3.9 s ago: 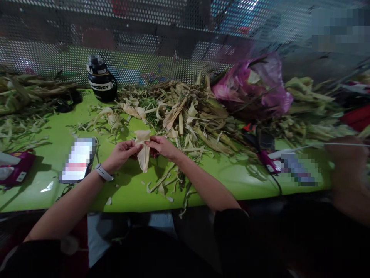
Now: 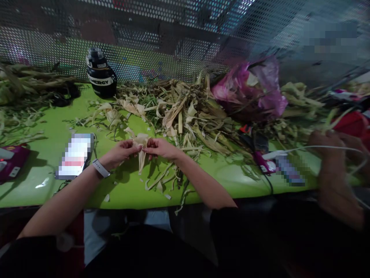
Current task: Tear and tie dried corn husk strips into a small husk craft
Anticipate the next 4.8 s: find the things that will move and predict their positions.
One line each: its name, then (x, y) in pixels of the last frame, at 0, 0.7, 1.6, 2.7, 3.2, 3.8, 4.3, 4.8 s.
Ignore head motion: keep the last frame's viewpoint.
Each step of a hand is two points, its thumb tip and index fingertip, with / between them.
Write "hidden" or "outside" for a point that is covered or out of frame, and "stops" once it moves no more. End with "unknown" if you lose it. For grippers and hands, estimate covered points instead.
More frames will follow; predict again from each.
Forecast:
pale corn husk piece: (142, 149) (140, 150) (137, 149) (154, 147) (139, 128) (141, 132) (149, 137) (132, 130)
right hand: (141, 151)/(145, 151) (146, 153)/(144, 153) (141, 155)/(146, 155) (163, 120)/(161, 129) (144, 134)/(147, 137) (143, 136)/(149, 142) (151, 132)/(154, 134) (178, 113)/(177, 116)

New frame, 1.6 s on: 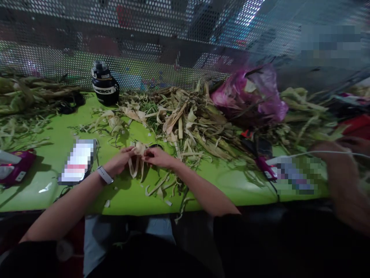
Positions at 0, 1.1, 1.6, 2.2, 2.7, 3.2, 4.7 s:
pale corn husk piece: (138, 154) (154, 151) (139, 134) (142, 138) (147, 143) (132, 136) (150, 144)
right hand: (141, 161)/(147, 160) (163, 126)/(162, 135) (145, 140)/(148, 142) (144, 141)/(149, 148) (151, 138)/(155, 140) (178, 120)/(177, 122) (180, 115)/(179, 114)

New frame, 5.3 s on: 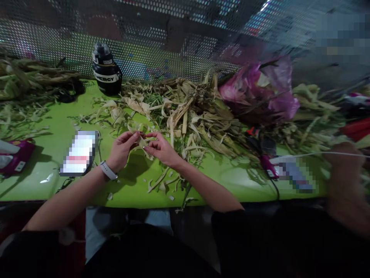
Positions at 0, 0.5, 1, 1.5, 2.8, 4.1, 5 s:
pale green corn husk strip: (142, 144) (135, 138) (146, 134) (140, 135) (149, 144) (148, 142) (156, 161)
left hand: (138, 134)/(138, 134) (119, 120)/(120, 119) (150, 144)/(149, 144) (146, 140)/(145, 143) (153, 152)/(152, 155) (147, 153)/(143, 159) (154, 171)/(156, 175)
right hand: (144, 148)/(146, 139) (149, 153)/(150, 154) (149, 148)/(147, 133) (148, 150)/(148, 148) (168, 129)/(164, 138) (152, 151)/(148, 150) (181, 128)/(178, 128)

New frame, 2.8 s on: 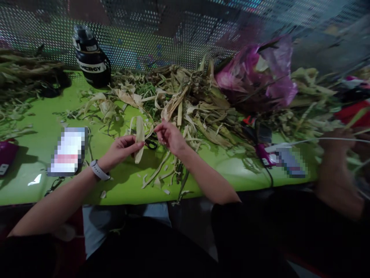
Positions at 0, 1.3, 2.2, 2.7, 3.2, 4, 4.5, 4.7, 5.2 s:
pale green corn husk strip: (140, 139) (140, 137) (148, 157) (138, 138) (143, 138) (148, 145) (117, 101) (111, 107) (120, 112)
left hand: (145, 148)/(144, 151) (140, 149)/(136, 155) (146, 168)/(148, 172) (143, 145)/(143, 146) (139, 145)/(136, 134) (146, 150)/(145, 156) (121, 124)/(126, 127) (116, 119)/(119, 123) (123, 124)/(125, 127)
right hand: (160, 122)/(156, 132) (144, 146)/(141, 145) (175, 121)/(171, 121) (166, 127)/(165, 132) (151, 136)/(154, 142) (153, 142)/(152, 143) (186, 106)/(185, 110) (154, 126)/(153, 126) (141, 132)/(138, 133)

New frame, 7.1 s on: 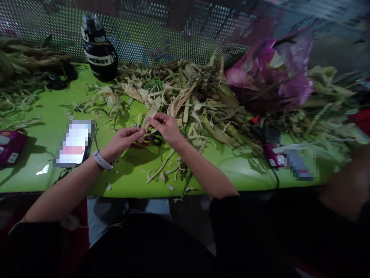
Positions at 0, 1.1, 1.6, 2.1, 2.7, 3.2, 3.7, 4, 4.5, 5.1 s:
pale corn husk piece: (143, 133) (143, 133) (137, 129) (135, 128) (132, 122) (145, 119) (139, 115) (132, 108) (145, 123) (146, 132)
pale green corn husk strip: (150, 117) (140, 124) (119, 98) (117, 96) (120, 96) (133, 100) (126, 96) (116, 91) (140, 113) (143, 127)
long narrow corn husk strip: hidden hidden hidden hidden hidden hidden hidden hidden (154, 94) (185, 50)
left hand: (146, 133)/(148, 135) (139, 138)/(139, 134) (127, 115)/(125, 114) (126, 115)/(124, 115) (127, 117)/(123, 116) (136, 124)/(134, 121) (131, 119)/(129, 117) (125, 115)/(122, 113) (137, 127)/(135, 128) (142, 143)/(138, 140)
right hand: (148, 119)/(153, 125) (173, 107)/(174, 107) (138, 132)/(143, 131) (140, 131)/(142, 131) (139, 131)/(137, 126) (139, 131)/(139, 131) (137, 136)/(139, 137) (137, 141)/(139, 141) (154, 102)/(153, 95) (196, 36)/(187, 53)

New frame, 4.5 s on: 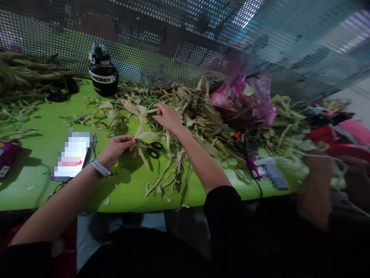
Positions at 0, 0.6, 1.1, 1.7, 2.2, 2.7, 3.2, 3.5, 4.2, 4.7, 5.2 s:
pale corn husk piece: (146, 137) (145, 145) (144, 147) (142, 147) (143, 150) (143, 150) (143, 150) (143, 150) (143, 150) hidden hidden
pale green corn husk strip: (140, 127) (142, 141) (140, 142) (139, 146) (139, 150) (139, 150) (139, 150) (139, 150) (139, 150) hidden hidden
long narrow corn husk strip: (153, 111) (181, 80) (165, 109) hidden hidden hidden hidden hidden hidden hidden hidden
broad cream corn husk strip: hidden hidden hidden (158, 95) (149, 94) (149, 85) (164, 103) (134, 88) (172, 124) (155, 126) (157, 145)
left hand: (139, 141)/(136, 142) (142, 156)/(138, 153) (144, 156)/(138, 157) (141, 142)/(137, 144) (137, 139)/(136, 139) (150, 132)/(128, 105) (158, 105)/(159, 113) (143, 90)/(145, 97) (169, 132)/(162, 140) (154, 139)/(155, 142) (157, 154)/(150, 154)
right hand: (153, 118)/(152, 112) (190, 72)/(182, 82) (162, 105)/(167, 108) (152, 90)/(155, 97) (154, 79)/(156, 88) (153, 57)/(159, 76) (193, 67)/(184, 90) (197, 86)/(192, 109) (181, 115)/(183, 117) (163, 127)/(160, 129) (162, 122)/(162, 122)

